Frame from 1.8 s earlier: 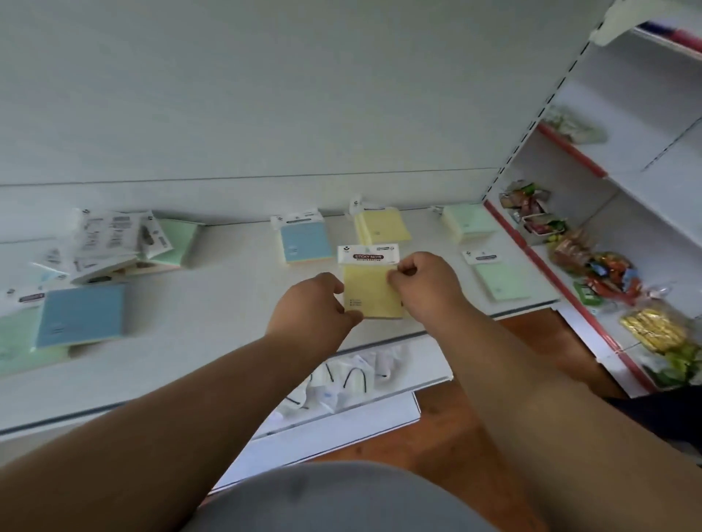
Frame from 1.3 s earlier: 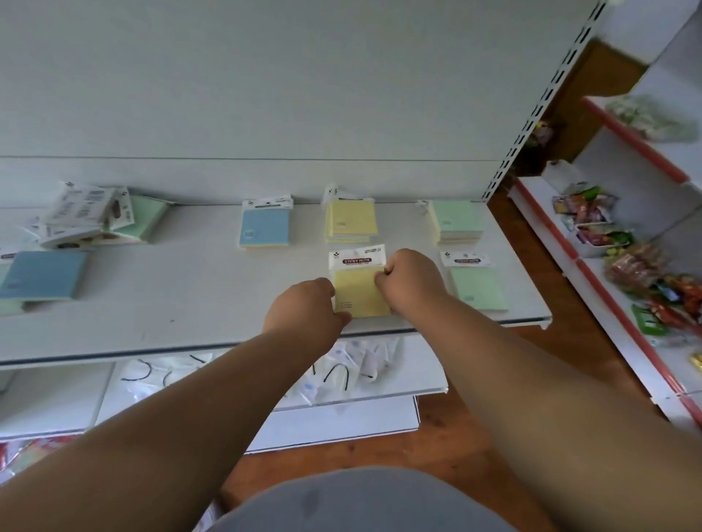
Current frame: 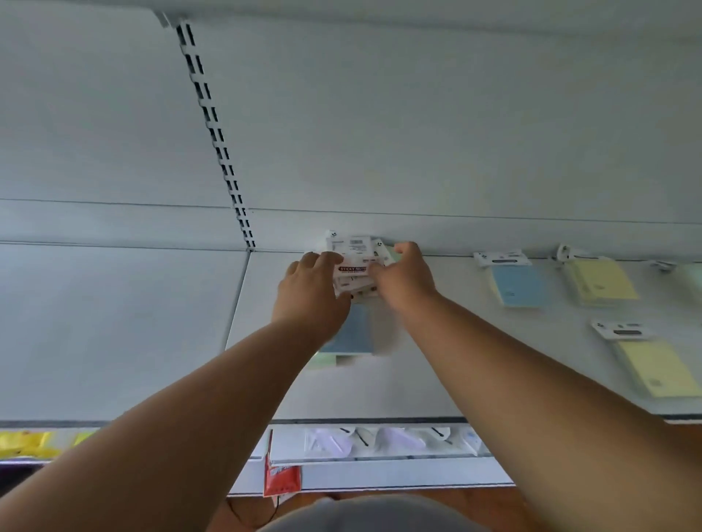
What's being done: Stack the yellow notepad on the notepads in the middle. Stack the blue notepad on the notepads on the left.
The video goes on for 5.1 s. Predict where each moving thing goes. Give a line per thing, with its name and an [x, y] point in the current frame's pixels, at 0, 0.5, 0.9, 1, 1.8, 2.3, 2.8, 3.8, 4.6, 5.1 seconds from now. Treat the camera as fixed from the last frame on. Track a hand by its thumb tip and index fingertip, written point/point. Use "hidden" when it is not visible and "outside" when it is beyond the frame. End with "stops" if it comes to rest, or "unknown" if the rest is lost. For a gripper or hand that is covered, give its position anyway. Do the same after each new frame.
yellow sticky note pack: [353, 252] [363, 257] [467, 309] [505, 323] [654, 361] [666, 365] stops
blue sticky note pack: [350, 330] [350, 330] [350, 330] [350, 330] [350, 330] [350, 330] [344, 328] [532, 289] [526, 282] [523, 279]
left hand: [344, 290]/[336, 254] [357, 268]/[347, 264] [449, 326]/[440, 301] [490, 339]/[473, 310] [653, 370]/[619, 347] [587, 358]/[576, 339] [340, 343]/[327, 317] [514, 300]/[502, 266] [473, 284]/[469, 272] [354, 297]/[336, 265]
right hand: [372, 261]/[387, 250] [406, 242]/[407, 250] [491, 288]/[494, 301] [528, 300]/[530, 314] [670, 337]/[689, 316] [606, 329]/[615, 326] [366, 314]/[370, 314] [554, 266]/[553, 259] [503, 262]/[511, 265] [374, 260]/[369, 264]

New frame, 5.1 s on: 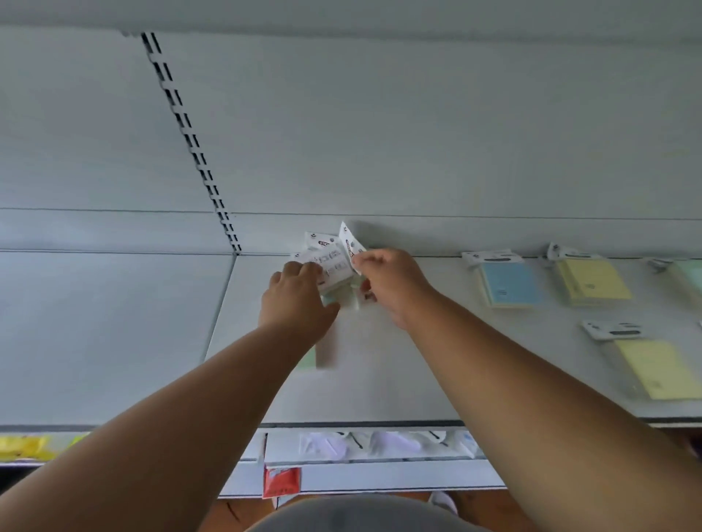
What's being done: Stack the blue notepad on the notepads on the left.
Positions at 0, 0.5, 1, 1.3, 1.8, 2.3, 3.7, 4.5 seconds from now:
yellow sticky note pack: [332, 264] [388, 295] [537, 336] [638, 341] [603, 274] [589, 274] [595, 273] [595, 273]
green sticky note pack: [379, 270] [379, 270] [379, 270] [379, 270] [379, 270] [379, 270] [424, 306] [659, 352]
left hand: [335, 300]/[318, 268] [351, 301]/[363, 303] [528, 355]/[520, 351] [642, 361]/[622, 349] [600, 288]/[591, 277] [602, 283]/[584, 271] [407, 335]/[406, 306] [635, 399]/[655, 375]
right hand: [354, 263]/[348, 267] [414, 271]/[422, 265] [564, 315]/[567, 321] [672, 322]/[671, 326] [636, 258]/[632, 263] [622, 258]/[626, 259] [440, 317]/[434, 310] [690, 350]/[699, 331]

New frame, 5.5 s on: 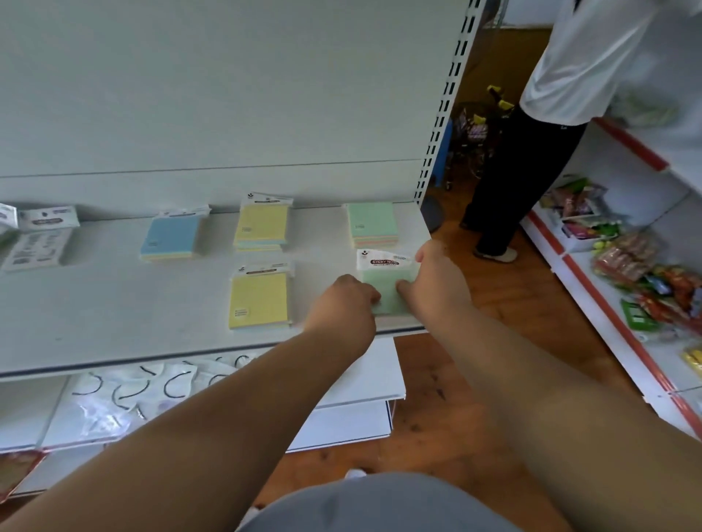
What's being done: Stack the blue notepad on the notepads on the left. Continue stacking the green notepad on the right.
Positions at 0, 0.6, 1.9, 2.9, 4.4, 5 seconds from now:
green sticky note pack: outside outside outside [387, 276] hidden hidden
left hand: [361, 309]/[378, 290] [132, 324]/[145, 302] outside [380, 305]/[372, 278] outside outside
right hand: [405, 280]/[419, 260] [174, 263]/[184, 261] outside [404, 261]/[409, 261] outside outside

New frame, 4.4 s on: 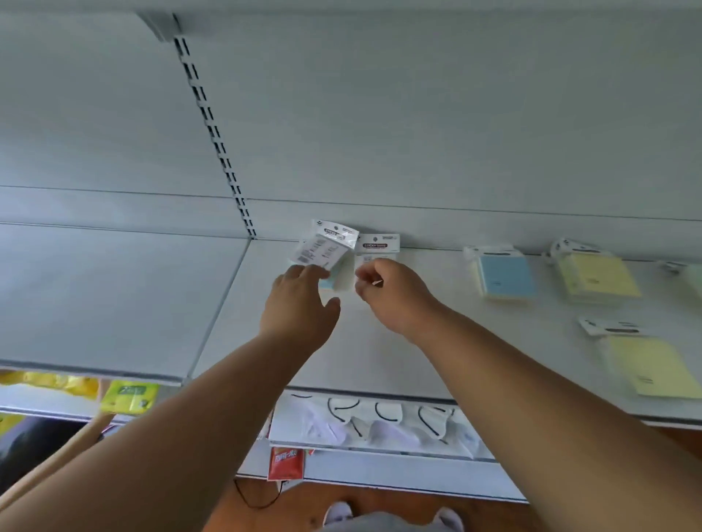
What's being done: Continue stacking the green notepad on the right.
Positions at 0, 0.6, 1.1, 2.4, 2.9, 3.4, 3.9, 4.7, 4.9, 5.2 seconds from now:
green sticky note pack: [322, 249] [310, 242] [407, 297] outside outside stops
green sticky note pack: [377, 249] [377, 249] [377, 249] [377, 249] [377, 249] [377, 249] [397, 264] [461, 307] [525, 314] outside
left hand: [335, 296]/[323, 269] [275, 240]/[286, 247] [385, 316]/[384, 305] outside [686, 367]/[654, 323] [406, 305]/[390, 273] [381, 278]/[387, 282] [443, 323]/[440, 311] [513, 345]/[504, 315] [694, 362]/[667, 312]
right hand: [356, 280]/[355, 274] [344, 255]/[349, 246] [419, 289]/[429, 280] outside [690, 311]/outside [411, 278]/[417, 276] [417, 273]/[405, 267] [483, 297]/[488, 293] [554, 299]/[562, 304] outside

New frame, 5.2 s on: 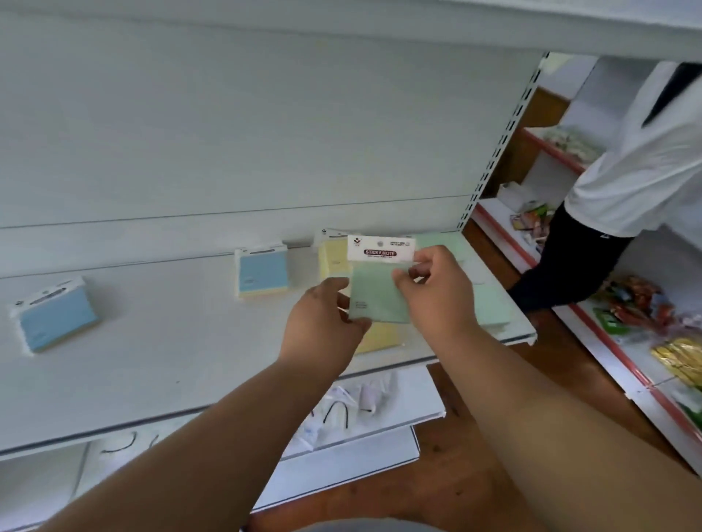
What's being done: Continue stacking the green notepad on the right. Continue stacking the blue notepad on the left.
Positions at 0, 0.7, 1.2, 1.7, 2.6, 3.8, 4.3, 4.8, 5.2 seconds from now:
green sticky note pack: [380, 284] [437, 239] [419, 248] hidden hidden [452, 247] stops
blue sticky note pack: [56, 316] [56, 316] [56, 316] [56, 316] [56, 316] [267, 269] [237, 286] [120, 308] [95, 296]
left hand: [366, 317]/[352, 279] [446, 252]/[437, 236] [432, 254]/[418, 239] [408, 266]/[397, 246] [38, 343]/[30, 336] [245, 276]/[239, 278] [207, 292]/[214, 274] [64, 327]/[57, 289] [19, 302]/[26, 282]
right hand: [396, 267]/[412, 259] [468, 224]/[469, 214] [453, 237]/[456, 235] [418, 240]/[418, 230] [101, 311]/[109, 311] [271, 267]/[294, 263] [237, 282]/[246, 282] [108, 317]/[119, 287] [71, 298]/[98, 289]

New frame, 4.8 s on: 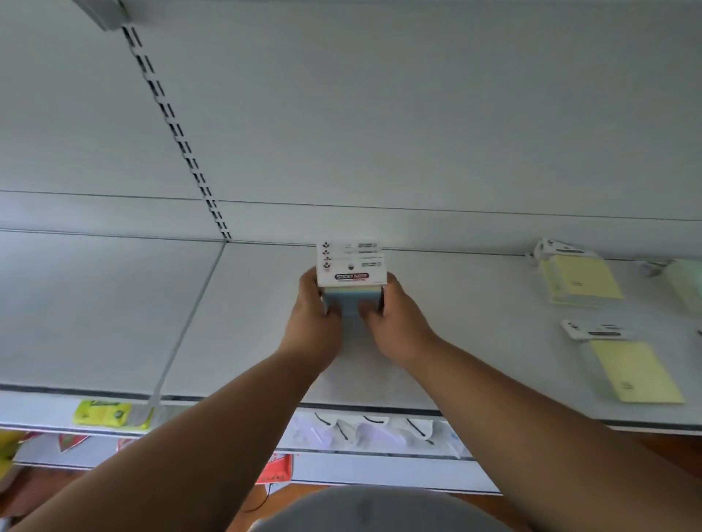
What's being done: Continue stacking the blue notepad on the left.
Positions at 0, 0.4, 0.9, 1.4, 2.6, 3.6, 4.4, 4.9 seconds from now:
blue sticky note pack: [352, 290] [330, 275] [318, 269] [311, 265] [300, 345] [302, 350] [302, 350] [297, 345]
stack of blue sticky note packs: hidden hidden [312, 296] [306, 292] [294, 274] stops
left hand: [331, 304]/[326, 268] [296, 273]/[296, 255] [285, 269]/[287, 283] [281, 264]/[284, 278] [266, 350]/[266, 350] [272, 288]/[274, 284] [269, 287]/[266, 270] [270, 354]/[266, 343]
right hand: [361, 301]/[367, 273] [331, 277]/[345, 271] [316, 264]/[331, 275] [316, 255]/[335, 263] [308, 337]/[326, 352] [312, 291]/[326, 285] [315, 289]/[330, 275] [312, 344]/[318, 357]

